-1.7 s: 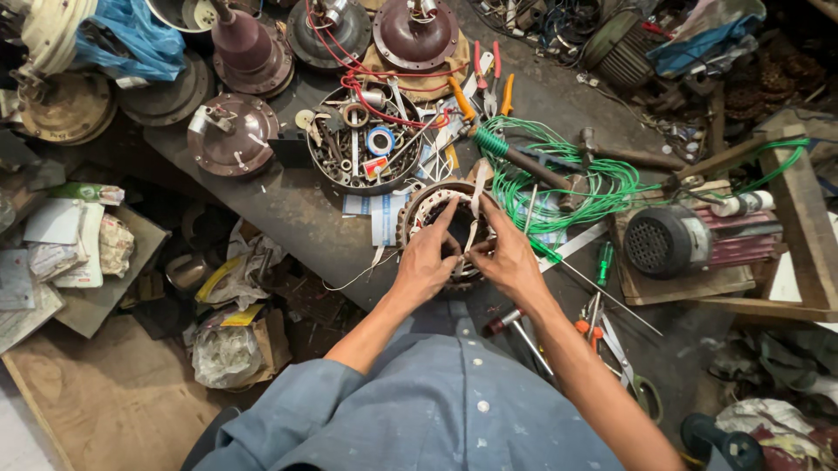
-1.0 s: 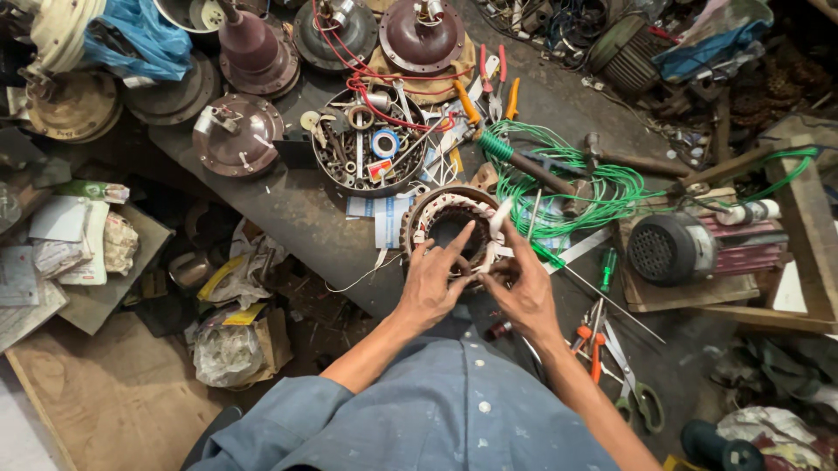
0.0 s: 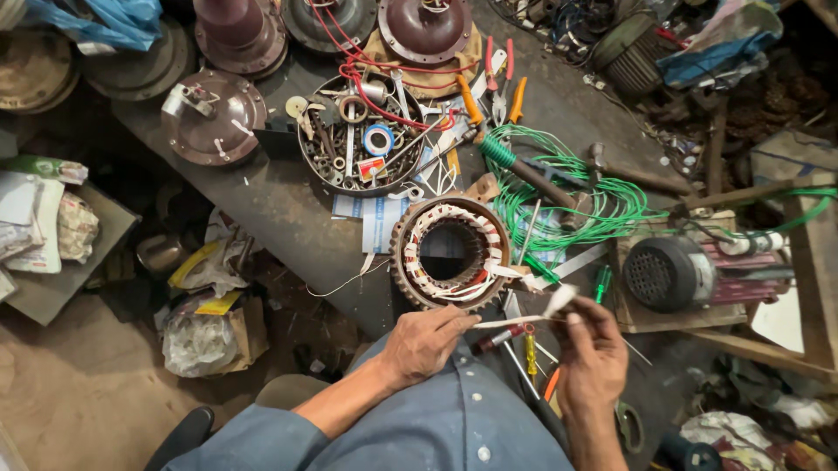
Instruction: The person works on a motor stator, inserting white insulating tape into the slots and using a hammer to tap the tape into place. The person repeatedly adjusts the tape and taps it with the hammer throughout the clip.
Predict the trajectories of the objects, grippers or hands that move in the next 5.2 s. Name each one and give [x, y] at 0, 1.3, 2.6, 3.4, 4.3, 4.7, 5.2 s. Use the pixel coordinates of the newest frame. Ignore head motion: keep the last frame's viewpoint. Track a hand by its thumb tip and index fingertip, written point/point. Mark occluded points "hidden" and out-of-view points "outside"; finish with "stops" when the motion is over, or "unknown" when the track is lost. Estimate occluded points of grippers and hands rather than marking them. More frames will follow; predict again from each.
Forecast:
white insulating tape strip: [530, 317] [483, 313] [472, 296] [471, 297] [469, 296] [455, 286] [452, 286]
left hand: [458, 336]/[475, 318] [474, 304]/[470, 301] [467, 326]/[455, 328] [461, 328]/[453, 328] [459, 300]/[459, 288] [452, 282]/[451, 270] [453, 282]/[447, 276]
right hand: [574, 317]/[574, 299] [503, 323]/[496, 303] [486, 276]/[478, 270] [480, 266]/[464, 253] [449, 267]/[458, 266] [453, 276]/[454, 274] [452, 270]/[456, 266]

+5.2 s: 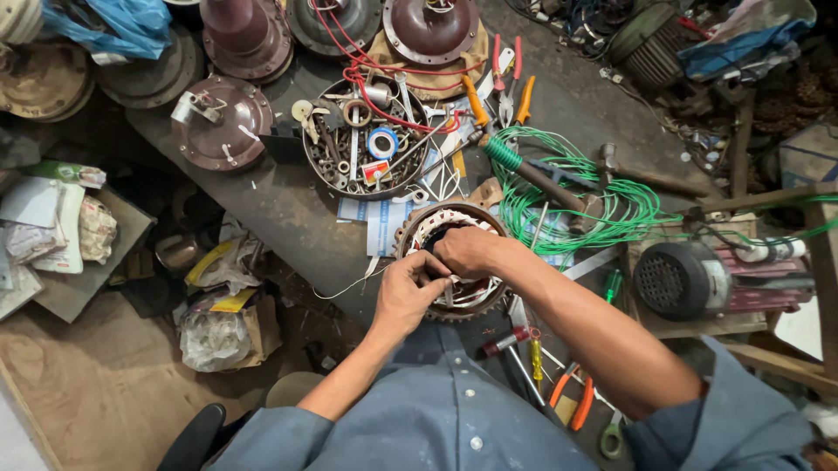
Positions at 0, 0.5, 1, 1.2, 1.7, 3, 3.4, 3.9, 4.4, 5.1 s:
white insulating tape strip: [450, 285] [453, 286] [451, 285] [451, 284] [448, 285] [458, 281] [467, 277] [467, 274] [468, 291] [471, 282]
left hand: [448, 282]/[443, 276] [450, 284]/[447, 279] [446, 282]/[443, 278] [447, 281]/[443, 278] [444, 282]/[440, 278] [451, 277]/[448, 272] [457, 278]/[450, 273] [458, 277]/[453, 271] [464, 288]/[458, 276] [465, 280]/[468, 271]
right hand: [453, 268]/[456, 264] [457, 269]/[446, 266] [455, 265]/[454, 262] [453, 267]/[453, 264] [451, 265]/[459, 262] [489, 309]/[466, 268] [484, 321]/[480, 308] [485, 319]/[485, 306] [478, 311]/[491, 298] [467, 296]/[482, 281]

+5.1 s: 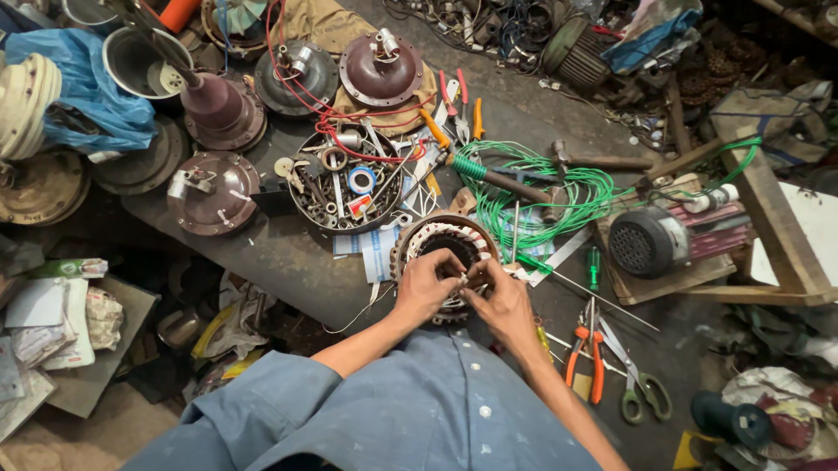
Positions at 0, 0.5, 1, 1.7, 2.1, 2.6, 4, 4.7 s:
white insulating tape strip: [465, 279] [454, 280] [453, 279] [452, 279] [449, 285] [466, 301] [495, 305] [507, 333]
left hand: [459, 279]/[459, 270] [453, 305]/[441, 242] [447, 315]/[450, 284] [449, 327]/[450, 301] [450, 326]/[452, 306] [459, 321]/[455, 295] [456, 313]/[441, 293] [487, 326]/[496, 302]
right hand: [464, 292]/[474, 276] [456, 289]/[465, 274] [454, 289]/[460, 279] [455, 283]/[461, 273] [450, 277]/[456, 270] [498, 293]/[487, 289] [494, 301]/[486, 304] [505, 330]/[494, 320]

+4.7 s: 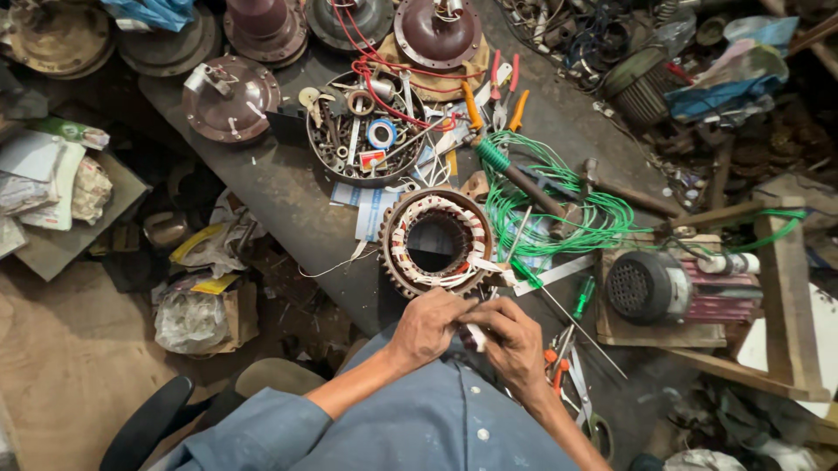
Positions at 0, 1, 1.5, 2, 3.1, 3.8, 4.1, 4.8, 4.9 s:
white insulating tape strip: [475, 332] [456, 302] [457, 306] [459, 302] [445, 297] [434, 310] [416, 302] [443, 301] [444, 297]
red-headed mallet hammer: [472, 343] [472, 343] [472, 343] [472, 343] [487, 346] [519, 335] [497, 319] [473, 299] [476, 294]
left hand: [458, 319]/[476, 298] [458, 350]/[461, 344] [468, 360]/[459, 356] [464, 349]/[464, 334] [444, 324]/[472, 301] [437, 307]/[456, 299] [426, 302]/[437, 291] [426, 300]/[419, 291] [426, 299]/[420, 292]
right hand: [474, 329]/[467, 315] [471, 306]/[467, 311] [463, 312]/[459, 313] [471, 312]/[474, 308] [488, 349]/[498, 322] [522, 365]/[528, 332] [521, 354]/[499, 313] [492, 323]/[453, 286] [499, 325]/[458, 282]

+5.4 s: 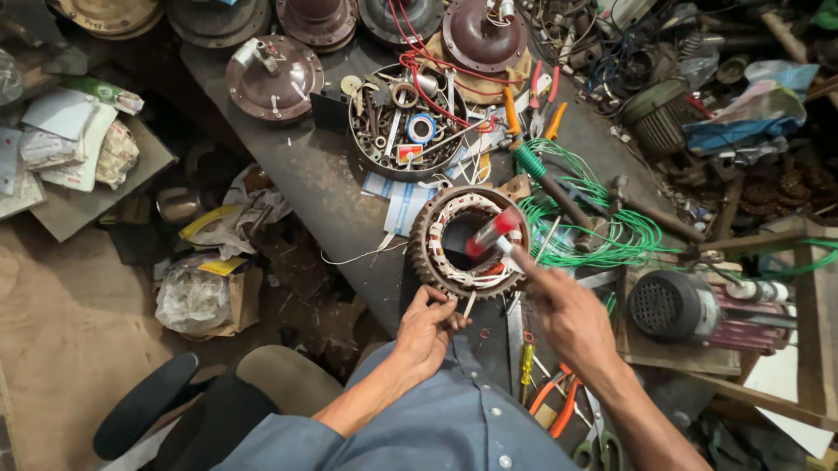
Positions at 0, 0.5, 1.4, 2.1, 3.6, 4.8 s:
red-headed mallet hammer: [520, 259] [523, 248] [512, 304] [503, 319] [499, 303] [522, 271]
right hand: [536, 296]/[516, 249] [537, 282]/[518, 254] [541, 336]/[498, 285] [525, 344]/[480, 305] [517, 337]/[488, 284] [540, 281]/[516, 246]

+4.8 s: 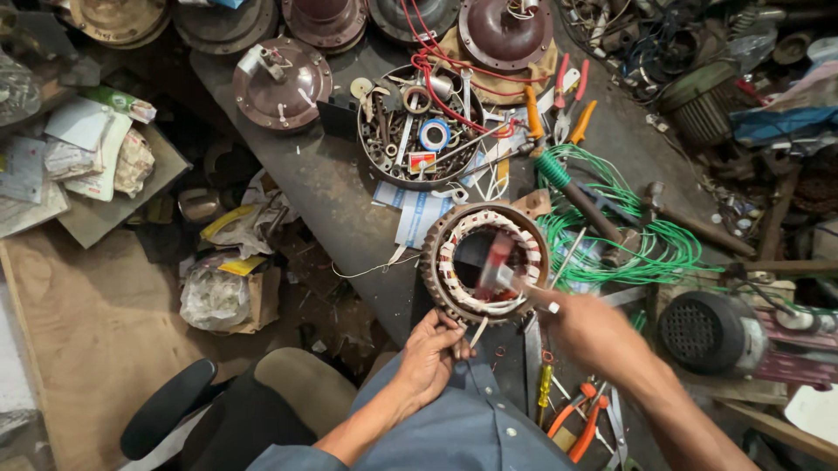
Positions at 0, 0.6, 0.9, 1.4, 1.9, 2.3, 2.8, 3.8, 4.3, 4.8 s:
white insulating tape strip: [479, 332] [477, 335] [476, 336] [478, 334] [467, 341] hidden hidden [473, 335] [471, 336] [456, 334]
red-headed mallet hammer: [530, 293] [521, 290] [523, 288] [530, 290] [528, 350] [513, 336] [509, 333] [521, 293] [520, 292] [521, 342]
right hand: [551, 303]/[525, 263] [540, 310]/[513, 271] [548, 308]/[520, 270] [552, 316]/[517, 273] [563, 370]/[508, 331] [557, 375]/[496, 322] [543, 362]/[486, 315] [537, 316]/[514, 270] [535, 323]/[511, 271] [555, 378]/[505, 329]

